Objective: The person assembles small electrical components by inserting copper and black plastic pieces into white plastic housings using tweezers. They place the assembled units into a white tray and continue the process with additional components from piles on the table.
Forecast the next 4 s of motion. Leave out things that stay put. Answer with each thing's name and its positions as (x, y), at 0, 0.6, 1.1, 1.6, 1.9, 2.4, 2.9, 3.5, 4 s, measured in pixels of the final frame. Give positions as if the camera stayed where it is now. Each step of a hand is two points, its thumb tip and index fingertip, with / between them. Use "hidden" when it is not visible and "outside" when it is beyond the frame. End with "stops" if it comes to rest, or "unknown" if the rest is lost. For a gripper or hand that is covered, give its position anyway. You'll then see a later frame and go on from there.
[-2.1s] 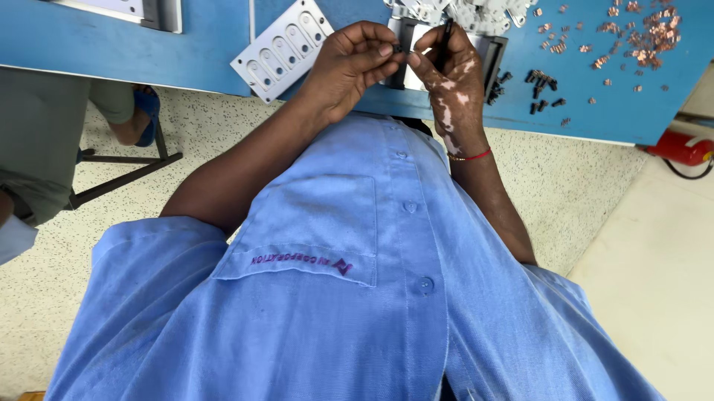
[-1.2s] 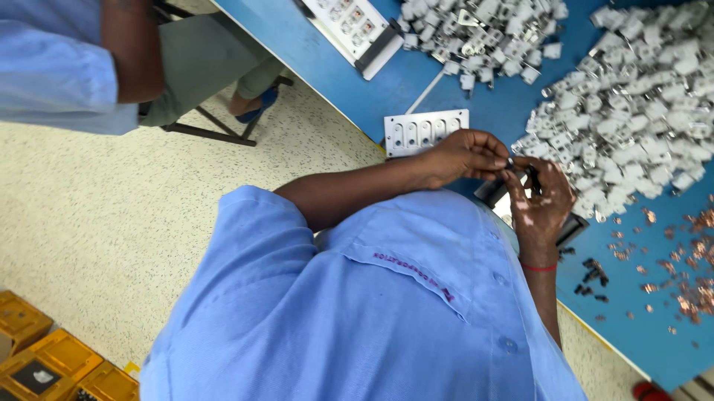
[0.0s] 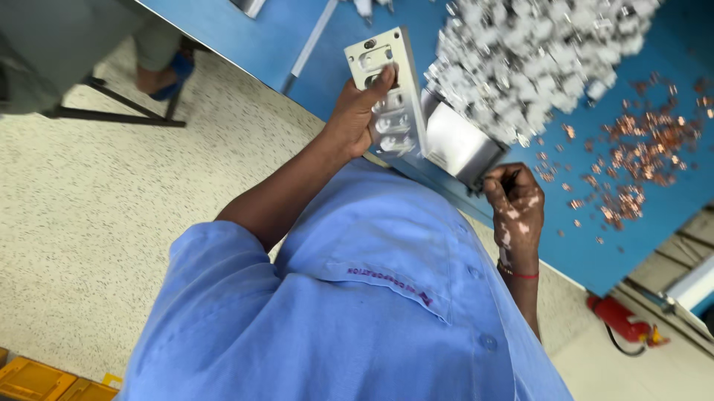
white five-slot tray: (386, 95) (447, 104) (524, 114) stops
black tweezers: (509, 180) (538, 177) (539, 200) (543, 227) (545, 212) (551, 160) (584, 168) (605, 159) (594, 171)
white plastic housing with metal tab: hidden hidden hidden hidden (509, 119) (490, 129) (499, 135) (507, 139) (469, 108)
small black plastic pin: hidden (509, 171) (512, 189) (520, 214) (523, 199) (526, 145) hidden hidden hidden
left hand: (384, 73)/(397, 71) (409, 106)/(420, 104) (481, 133)/(482, 128) unknown
right hand: (484, 176)/(491, 175) (512, 169)/(522, 170) (511, 192)/(521, 189) (524, 217)/(528, 214) (526, 202)/(531, 201) (532, 153)/(542, 151) (583, 163)/(582, 152) (601, 161)/(605, 156) (585, 164)/(584, 163)

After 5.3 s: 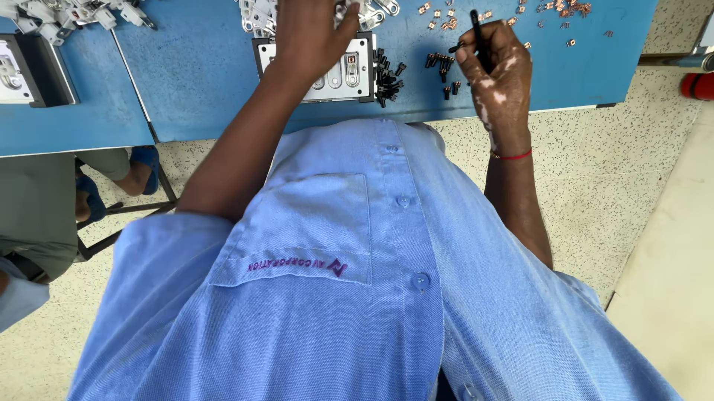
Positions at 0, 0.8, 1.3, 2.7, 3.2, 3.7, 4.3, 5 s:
black tweezers: (481, 40) (464, 41) (436, 62) (459, 40) (434, 42) (398, 58) (411, 58) (448, 52)
white plastic housing with metal tab: hidden (381, 62) (381, 75) (332, 66) stops
white plastic housing with metal tab: hidden hidden hidden hidden (370, 55) (381, 60) (382, 62) (315, 62)
right hand: (455, 50)/(466, 45) (442, 43)/(437, 37) (437, 66)/(436, 56) (455, 48)/(463, 45) (418, 49)/(420, 44) (375, 68)/(386, 51) (401, 56)/(398, 52) (443, 64)/(452, 56)

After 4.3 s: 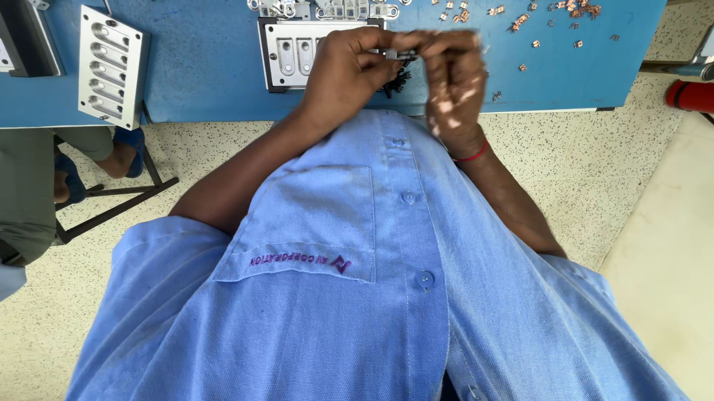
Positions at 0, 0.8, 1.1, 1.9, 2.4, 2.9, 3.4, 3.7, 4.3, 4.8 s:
black tweezers: (437, 51) (462, 46) (462, 42) (496, 36) (437, 48) (469, 26) (442, 51) (492, 20) (466, 32) (465, 35)
white plastic housing with metal tab: (399, 53) (329, 50) (328, 54) (328, 60) stops
white plastic housing with metal tab: hidden hidden hidden hidden (374, 35) (407, 42) (399, 46) (319, 45) (308, 54) (303, 61)
left hand: (394, 67)/(402, 45) (332, 63)/(330, 35) (331, 66)/(329, 35) unknown
right hand: (428, 48)/(424, 44) (456, 59)/(466, 51) (463, 56)/(467, 48) (480, 35)/(489, 37) (420, 51)/(423, 48) (451, 27)/(445, 13) (435, 46)/(431, 42) (483, 24)/(471, 23) (469, 46)/(470, 41) (459, 50)/(467, 43)

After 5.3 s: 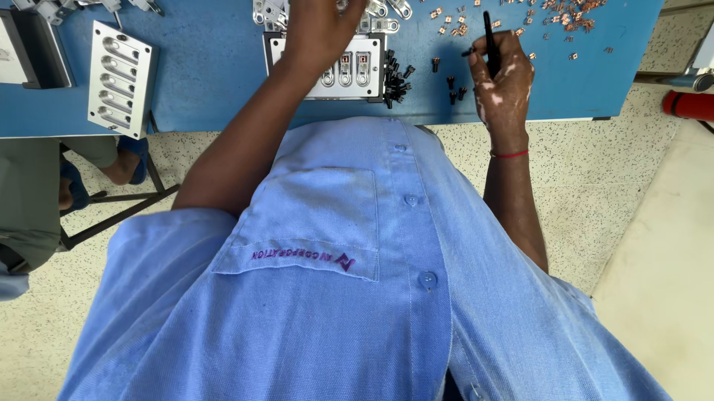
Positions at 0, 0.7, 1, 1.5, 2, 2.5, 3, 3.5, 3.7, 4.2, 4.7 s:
white five-slot tray: (327, 67) (327, 67) (327, 67) (327, 67) (327, 67) (303, 67) hidden hidden hidden hidden hidden
white five-slot tray: (121, 79) (121, 79) (121, 79) (121, 79) (121, 79) (121, 79) (121, 79) (121, 79) (128, 71) (170, 64) (187, 63)
black tweezers: (491, 42) (464, 33) (468, 37) (477, 44) (481, 34) (460, 34) (439, 37) (445, 34) (500, 37) (464, 56) (442, 53)
white plastic housing with metal tab: (364, 68) (364, 68) (364, 68) (364, 68) (364, 68) (344, 68) hidden hidden hidden hidden hidden
white plastic housing with metal tab: (328, 74) (328, 74) (328, 74) (328, 74) (328, 74) (314, 65) hidden hidden hidden hidden hidden
white plastic housing with metal tab: (306, 67) (306, 67) (306, 67) (306, 67) (306, 67) (290, 67) hidden hidden hidden hidden hidden
white plastic housing with metal tab: hidden (401, 55) (404, 58) (332, 53) (292, 67) (277, 64) hidden hidden hidden hidden hidden
right hand: (470, 49)/(474, 49) (450, 36)/(449, 27) (464, 43)/(469, 31) (469, 46)/(469, 38) (475, 38)/(478, 28) (455, 39)/(455, 29) (435, 41)/(440, 33) (443, 36)/(446, 29) (497, 31)/(494, 28) (457, 68)/(462, 61) (433, 70)/(447, 57)

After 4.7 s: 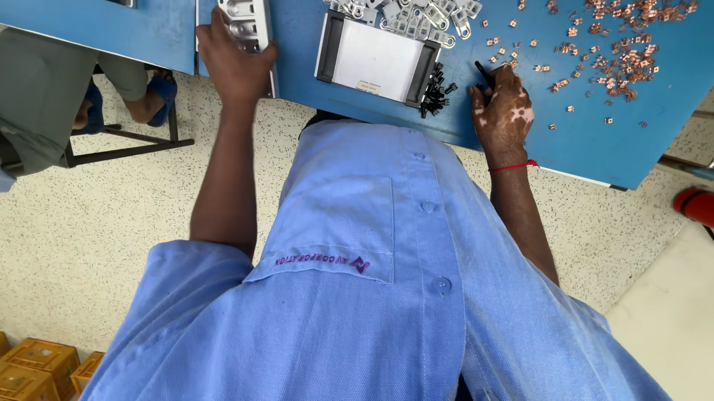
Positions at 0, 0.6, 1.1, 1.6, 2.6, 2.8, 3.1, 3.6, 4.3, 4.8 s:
white five-slot tray: (243, 33) (346, 71) (358, 66) (354, 75) (379, 88) stops
black tweezers: (486, 78) (501, 82) (497, 84) (497, 84) (506, 79) (495, 76) (490, 74) (479, 67) (413, 111) (420, 111)
left hand: (273, 47)/(217, 9) (320, 68)/(348, 58) (347, 74)/(361, 72) (347, 92)/(353, 78) unknown
right hand: (475, 92)/(491, 83) (488, 85)/(496, 78) (490, 89)/(501, 83) (487, 89)/(498, 84) (489, 82)/(496, 76) (481, 77)/(488, 71) (474, 75)/(483, 67) (464, 70)/(474, 64) (393, 116)/(398, 102) (400, 125)/(408, 107)

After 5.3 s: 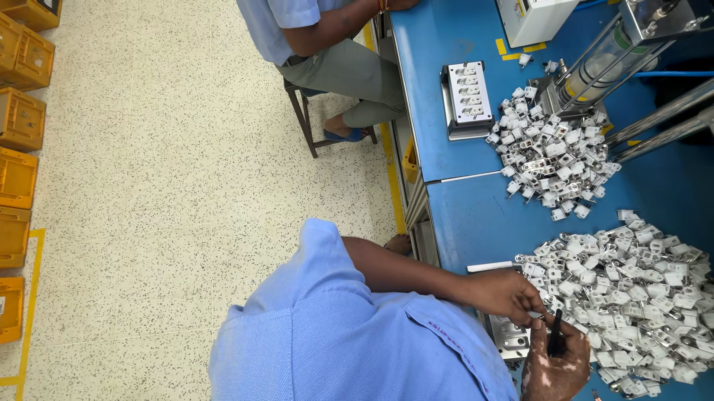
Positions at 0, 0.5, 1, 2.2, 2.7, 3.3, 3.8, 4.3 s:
black tweezers: (556, 333) (558, 332) (643, 379) outside (564, 400) (593, 390) (602, 360) (636, 388)
white plastic housing with metal tab: (537, 315) (534, 316) (567, 328) (539, 304) (536, 307) (536, 307) hidden hidden
white plastic housing with metal tab: hidden hidden hidden hidden hidden (583, 308) (575, 339) (579, 345)
left hand: (532, 325)/(544, 321) (526, 320)/(537, 315) (558, 326)/(573, 324) (533, 309)/(551, 305) (547, 305)/(565, 298) (579, 313)/(586, 305) (566, 341)/(578, 339) (569, 343)/(584, 342)
right hand: (537, 322)/(550, 320) (543, 321)/(554, 321) (639, 378)/(644, 377) (549, 400)/outside (552, 393)/(558, 399) (584, 375)/(589, 382) (586, 345)/(599, 347) (628, 380)/(632, 380)

